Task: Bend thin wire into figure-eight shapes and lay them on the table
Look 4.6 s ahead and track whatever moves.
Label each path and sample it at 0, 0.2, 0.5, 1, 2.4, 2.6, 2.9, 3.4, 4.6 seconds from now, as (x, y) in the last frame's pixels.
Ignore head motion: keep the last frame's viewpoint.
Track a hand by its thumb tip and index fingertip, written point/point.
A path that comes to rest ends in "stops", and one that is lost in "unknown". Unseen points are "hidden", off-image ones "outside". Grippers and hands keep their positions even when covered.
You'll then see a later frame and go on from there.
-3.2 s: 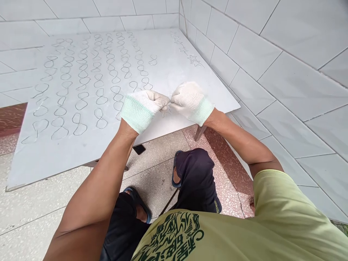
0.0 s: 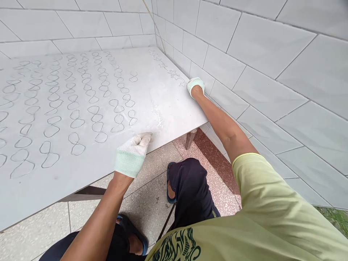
thin looped wire: (133, 76) (133, 76) (133, 76) (133, 76) hidden (133, 82) (156, 108) (162, 131) (27, 207)

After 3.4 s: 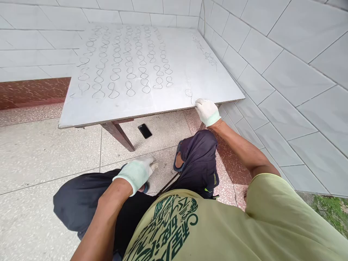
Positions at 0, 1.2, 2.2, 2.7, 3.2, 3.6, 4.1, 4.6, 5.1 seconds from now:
thin looped wire: (189, 95) (99, 103) (96, 81) (133, 91) (130, 91) (131, 88) (136, 87) (134, 90) (136, 90)
left hand: (155, 166)/(155, 167) (125, 113)/(124, 117) (133, 98)/(131, 112) (139, 105)/(144, 112) (132, 102)/(139, 105) (136, 100)/(138, 109) (139, 104)/(142, 109) (142, 107)/(143, 113) (143, 105)/(144, 111)
right hand: (197, 106)/(194, 107) (126, 115)/(131, 122) (138, 97)/(135, 97) (141, 101)/(143, 109) (139, 111)/(136, 105) (137, 104)/(142, 107) (137, 100)/(141, 104) (139, 104)/(142, 107) (138, 101)/(142, 106)

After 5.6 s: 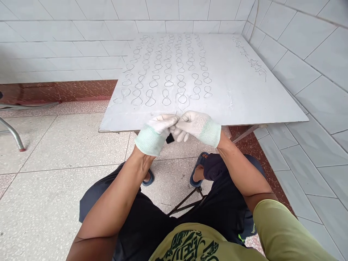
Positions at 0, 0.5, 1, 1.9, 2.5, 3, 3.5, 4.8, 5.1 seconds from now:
thin looped wire: (179, 109) (179, 111) (183, 111) (188, 106) (186, 97) (199, 93) (198, 100) (191, 99) (185, 102)
left hand: (182, 117)/(175, 126) (178, 116)/(173, 125) (181, 119)/(171, 129) (185, 132)/(180, 135) (180, 119)/(172, 128) unknown
right hand: (168, 122)/(177, 128) (176, 111)/(189, 132) (180, 110)/(193, 128) (189, 100)/(199, 122) (179, 128)/(180, 124) (178, 123)/(181, 130) (181, 124)/(184, 128) (183, 108)/(183, 111) (187, 114)/(180, 112)

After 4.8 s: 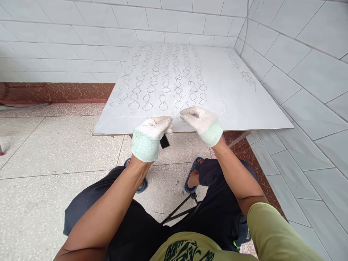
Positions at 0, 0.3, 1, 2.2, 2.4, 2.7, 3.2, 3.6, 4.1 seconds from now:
thin looped wire: (188, 106) (182, 109) (185, 114) (197, 108) (196, 113) (196, 114) (194, 117) (192, 118) (192, 120)
left hand: (174, 118)/(171, 125) (173, 118)/(170, 126) (180, 125)/(175, 130) (179, 121)/(177, 126) (181, 119)/(179, 128) (183, 118)/(179, 127) (180, 117)/(176, 126) (175, 122)/(168, 125) (179, 121)/(174, 130)
right hand: (180, 114)/(180, 116) (183, 119)/(177, 118) (185, 121)/(182, 124) (178, 120)/(176, 123) (177, 118)/(176, 124) (176, 119)/(172, 124) (179, 123)/(179, 131) (181, 128)/(176, 132) (175, 127)/(172, 133)

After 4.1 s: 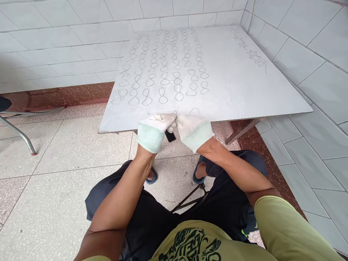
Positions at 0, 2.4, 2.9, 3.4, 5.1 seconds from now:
thin looped wire: (191, 112) (171, 127) stops
right hand: (175, 120)/(173, 126) (168, 130)/(180, 137) (170, 130)/(169, 137) (171, 127)/(180, 133) (173, 120)/(177, 133)

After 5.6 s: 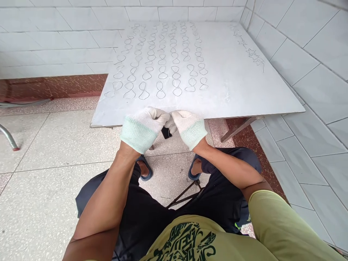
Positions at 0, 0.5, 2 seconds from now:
thin looped wire: (170, 115) (162, 120) (164, 126)
left hand: (171, 119)/(164, 125) (164, 109)/(156, 119) (170, 113)/(162, 122)
right hand: (169, 112)/(167, 123) (163, 116)/(160, 125) (166, 115)/(171, 125)

